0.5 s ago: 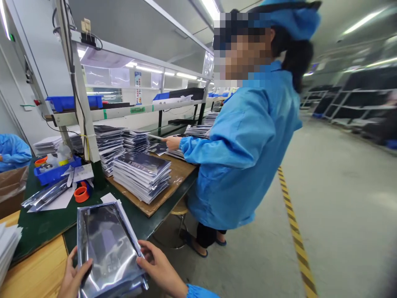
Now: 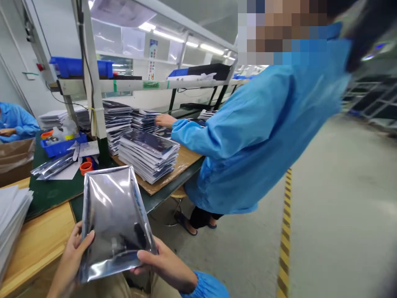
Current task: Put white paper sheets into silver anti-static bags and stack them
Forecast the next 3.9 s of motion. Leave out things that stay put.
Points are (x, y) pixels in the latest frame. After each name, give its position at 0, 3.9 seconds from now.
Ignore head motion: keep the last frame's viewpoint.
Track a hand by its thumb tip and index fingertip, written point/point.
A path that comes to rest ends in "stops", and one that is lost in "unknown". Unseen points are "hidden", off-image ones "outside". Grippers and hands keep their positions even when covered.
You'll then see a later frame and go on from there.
silver anti-static bag: (114, 220) outside
left hand: (96, 231)/(90, 221) outside
right hand: (140, 257)/(132, 244) outside

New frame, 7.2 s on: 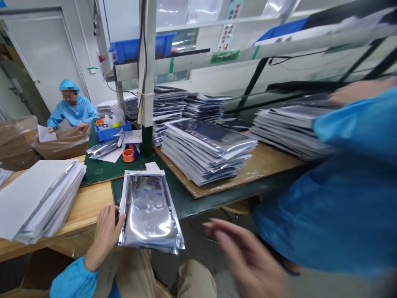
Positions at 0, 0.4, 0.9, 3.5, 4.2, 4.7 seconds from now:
silver anti-static bag: (150, 209) (149, 208) (147, 207) (184, 274) (182, 251) outside
white paper sheet: hidden hidden hidden (146, 204) (140, 216) (111, 245)
left hand: (123, 214)/(121, 212) (122, 207)/(121, 211) (122, 204)/(121, 207) (123, 236)/(124, 217) (140, 282)/(141, 293) (92, 278)/(92, 270)
right hand: (211, 233)/(207, 224) (175, 226)/(180, 231) (169, 220)/(178, 233) outside (179, 287)/(186, 268) outside

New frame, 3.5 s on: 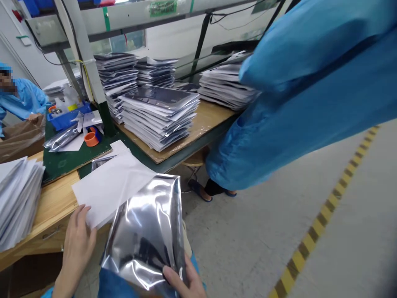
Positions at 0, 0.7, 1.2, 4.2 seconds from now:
silver anti-static bag: (149, 233) (146, 216) (128, 268) hidden
white paper sheet: (113, 187) (108, 200) (89, 234) outside
silver anti-static bag: (100, 162) (100, 162) (100, 162) (109, 198)
left hand: (91, 224)/(90, 207) (112, 256)/(115, 264) (73, 272)/(73, 265) (89, 220)/(91, 219)
right hand: (167, 267)/(167, 245) (145, 246)/(152, 227) (160, 262)/(157, 261) (134, 209)/(139, 202)

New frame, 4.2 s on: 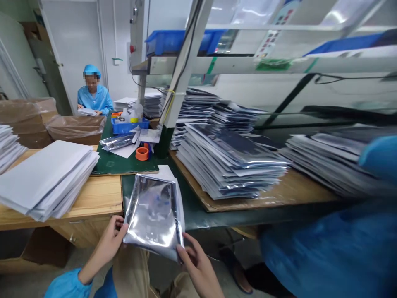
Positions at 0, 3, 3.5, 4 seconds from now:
silver anti-static bag: (153, 214) hidden hidden (185, 260)
white paper sheet: hidden (150, 187) (152, 188) (149, 197)
left hand: (127, 224)/(125, 222) (145, 207)/(142, 209) (147, 209)/(146, 210) (131, 228)/(142, 210)

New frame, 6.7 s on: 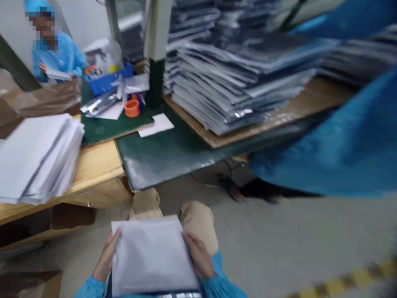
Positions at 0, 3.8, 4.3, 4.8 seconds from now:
white paper sheet: (153, 255) (40, 154) stops
thick stack of silver bags and paper: (245, 85) (229, 84) (207, 110) (176, 145)
silver anti-static bag: (261, 50) (245, 31) (221, 54) (181, 94)
right hand: (183, 233)/(176, 233) (269, 80)/(248, 93) unknown

